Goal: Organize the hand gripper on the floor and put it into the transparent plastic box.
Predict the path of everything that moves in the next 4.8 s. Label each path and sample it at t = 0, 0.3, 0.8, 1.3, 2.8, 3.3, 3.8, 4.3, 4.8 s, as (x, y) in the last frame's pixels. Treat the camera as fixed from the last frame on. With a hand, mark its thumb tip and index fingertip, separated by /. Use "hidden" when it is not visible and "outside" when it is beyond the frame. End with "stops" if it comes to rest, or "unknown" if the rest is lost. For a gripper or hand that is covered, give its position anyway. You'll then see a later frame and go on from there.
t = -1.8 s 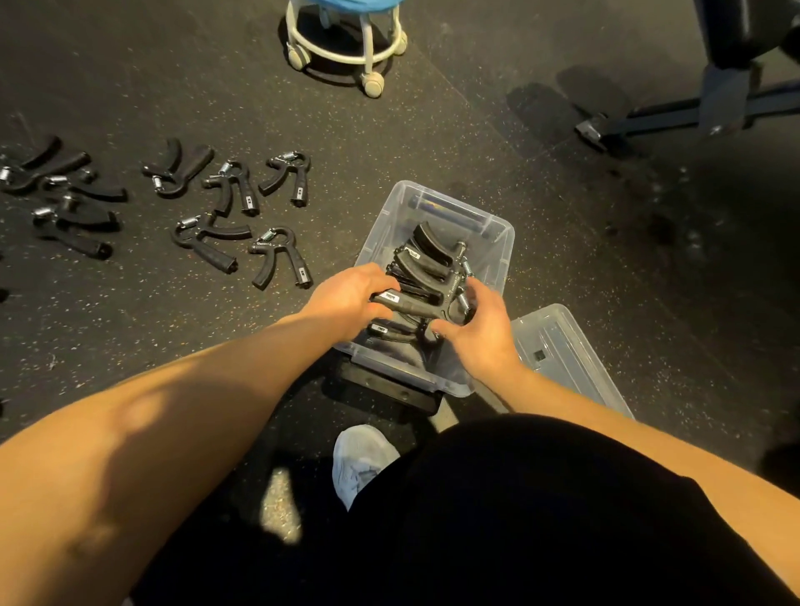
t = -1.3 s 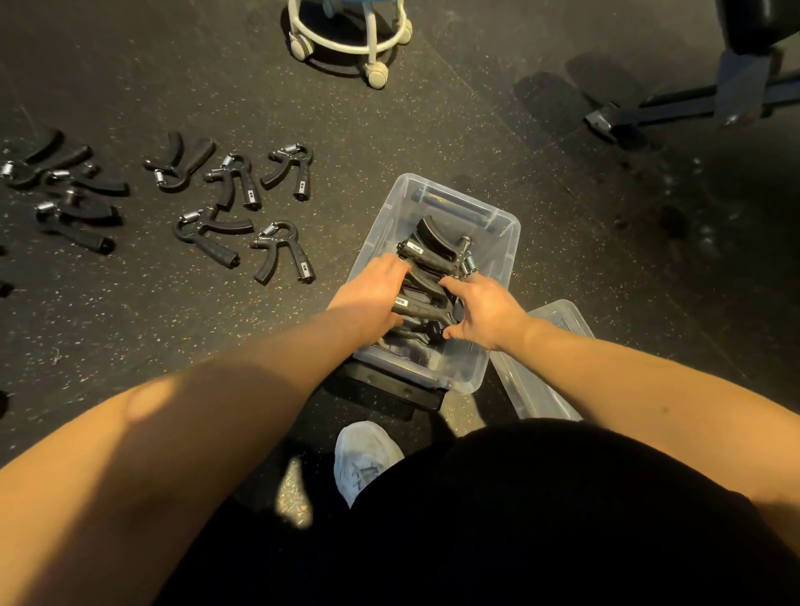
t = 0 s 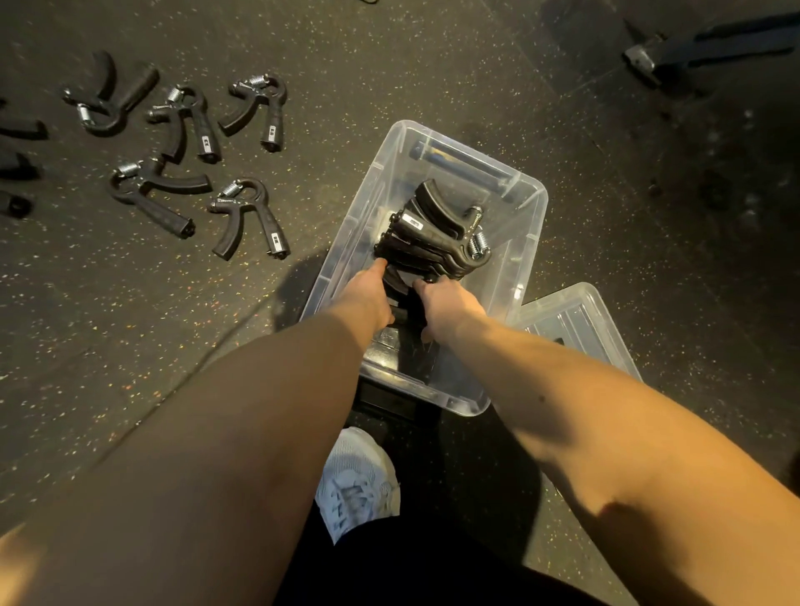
black hand gripper: hidden hidden hidden hidden (109, 414) (182, 157) (334, 194) (407, 247) (442, 267)
left hand: (388, 302)/(385, 260) (387, 312)/(383, 256) (393, 301)/(393, 283) (209, 259)/(208, 219) (34, 380)/(67, 391) (165, 181)/(193, 189) (319, 235)/(322, 210) (394, 268)/(397, 242) (409, 283)/(369, 253)
right hand: (430, 338)/(419, 295) (427, 337)/(419, 288) (453, 285)/(437, 267) (230, 233)/(232, 199) (90, 404)/(87, 377) (181, 156)/(225, 119) (346, 227)/(358, 166) (421, 297)/(426, 251) (462, 304)/(471, 270)

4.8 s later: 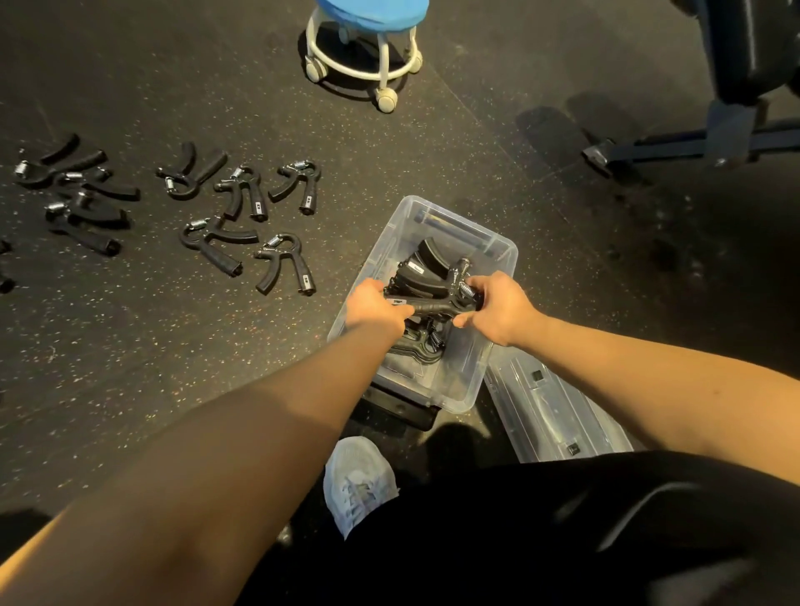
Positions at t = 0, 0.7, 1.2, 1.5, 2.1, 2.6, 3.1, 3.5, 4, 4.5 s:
black hand gripper: (438, 299) (420, 319) (413, 324) (412, 325) (411, 328) (412, 326) (407, 334) stops
left hand: (413, 308)/(383, 287) (389, 321)/(378, 314) (384, 327)/(374, 316) (377, 329)/(369, 317) (385, 330)/(374, 325) (388, 333)/(380, 326) (353, 232)/(354, 224) (245, 223)/(245, 220) (253, 278)/(246, 267) (265, 270)/(262, 265)
right hand: (452, 326)/(459, 302) (435, 348)/(449, 318) (431, 348)/(438, 326) (425, 352)/(437, 319) (437, 348)/(436, 324) (433, 331)/(440, 326) (396, 239)/(396, 238) (278, 212)/(270, 198) (287, 269)/(299, 266) (279, 274)/(293, 269)

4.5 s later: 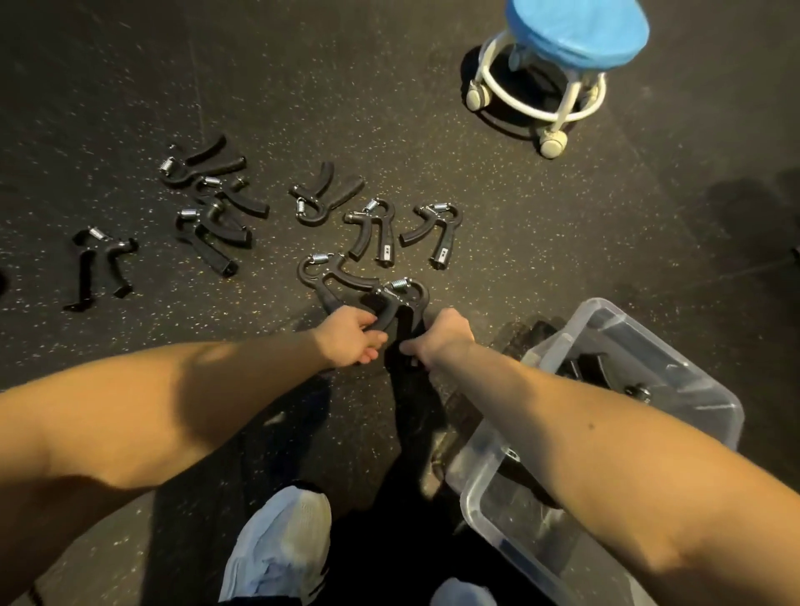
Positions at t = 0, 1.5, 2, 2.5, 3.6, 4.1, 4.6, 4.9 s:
black hand gripper: (402, 306) (596, 453) (577, 459) (549, 460) (553, 465) (557, 465) (544, 468) (544, 468)
left hand: (382, 338)/(378, 325) (572, 499)/(605, 395) (544, 492)/(580, 416) (521, 484)/(543, 415) (527, 461)/(553, 426) (528, 474)/(543, 436) (523, 343)/(520, 330) (361, 315)/(349, 306)
right hand: (399, 351)/(415, 345) (633, 518)/(668, 472) (603, 516)/(653, 465) (561, 500)/(607, 460) (581, 513)/(586, 491) (576, 517)/(575, 508) (590, 374)/(594, 373) (432, 302)/(438, 300)

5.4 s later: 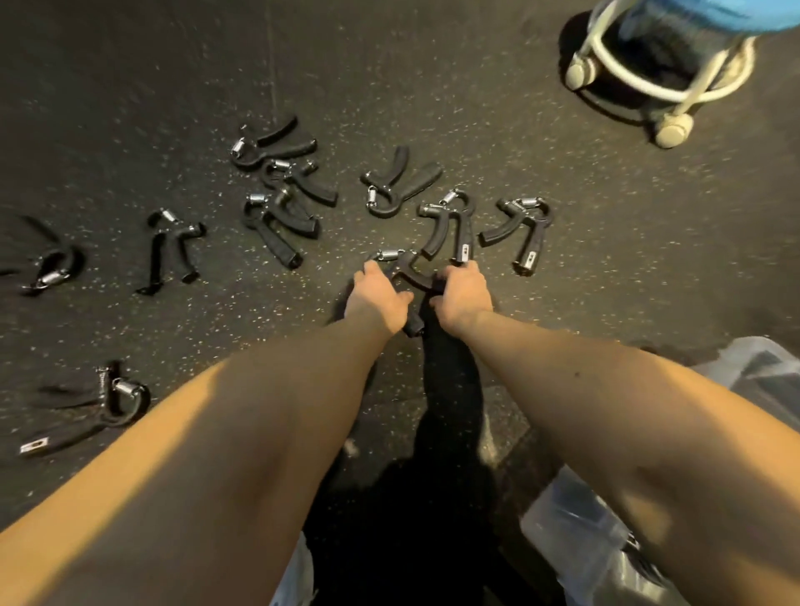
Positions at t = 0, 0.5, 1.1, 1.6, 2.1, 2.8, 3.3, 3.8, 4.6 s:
black hand gripper: (406, 281) (455, 264) outside outside outside (714, 552) (694, 543) (690, 540) (682, 559)
left hand: (406, 294)/(376, 272) (451, 278)/(451, 288) outside outside outside/(764, 588) (696, 599)/(687, 569) (671, 577)/(662, 532) (664, 569)/(647, 507) (419, 354)/(419, 324)
right hand: (434, 299)/(441, 282) (508, 299)/(517, 293) outside outside outside outside outside/(778, 605) outside/(775, 605) (531, 374)/(550, 331)

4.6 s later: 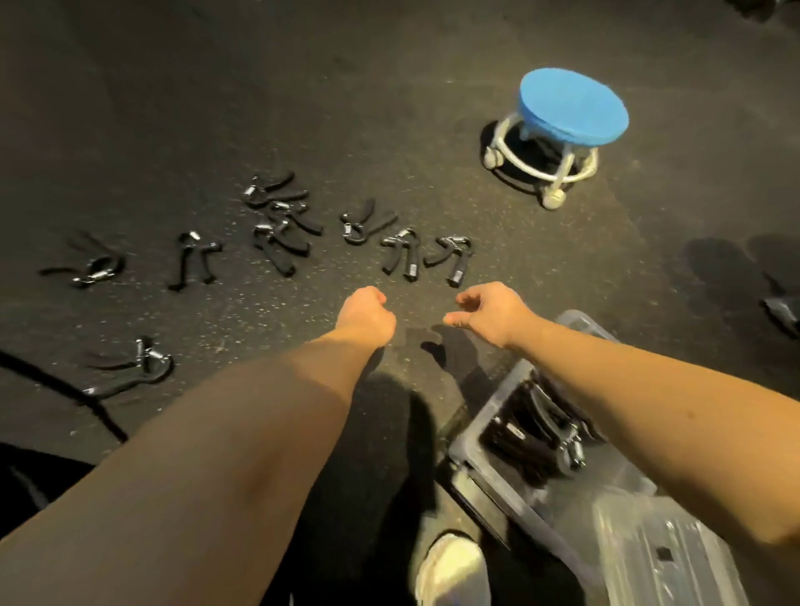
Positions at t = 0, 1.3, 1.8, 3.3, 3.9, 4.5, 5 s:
black hand gripper: (278, 244) (409, 239) (591, 347) (561, 449) (552, 440) (546, 445) (546, 445)
left hand: (381, 315)/(382, 301) (419, 266)/(416, 268) (566, 381)/(562, 367) (542, 459)/(548, 435) (533, 447)/(535, 422) (532, 361)/(521, 334) (400, 276)/(387, 268)
right hand: (444, 320)/(458, 303) (433, 268)/(439, 257) (628, 381)/(637, 353) (595, 480)/(591, 477) (581, 469)/(587, 463) (565, 358)/(575, 348) (427, 278)/(436, 279)

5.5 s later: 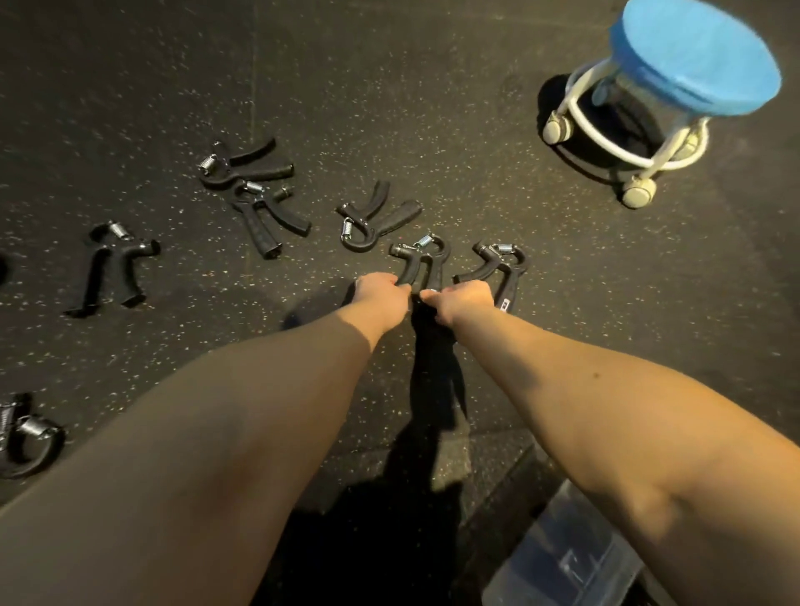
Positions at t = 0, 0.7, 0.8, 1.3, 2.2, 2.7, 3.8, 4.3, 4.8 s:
black hand gripper: (422, 262) (649, 416) (728, 489) outside (793, 593) (786, 594) hidden hidden outside
black hand gripper: (499, 269) (499, 269) (499, 269) (499, 269) (499, 269) (499, 269) (499, 269) (511, 278) (691, 395)
left hand: (408, 285)/(395, 280) (546, 419)/(547, 384) (595, 479)/(600, 438) outside (695, 534)/(729, 501) (711, 534)/(717, 499) (478, 288)/(461, 268) (493, 293)/(481, 279) (657, 399)/(640, 389)
right hand: (418, 292)/(437, 300) (704, 481)/(746, 351) outside outside outside outside (494, 293)/(511, 301) (515, 300)/(532, 311) (727, 470)/(738, 505)

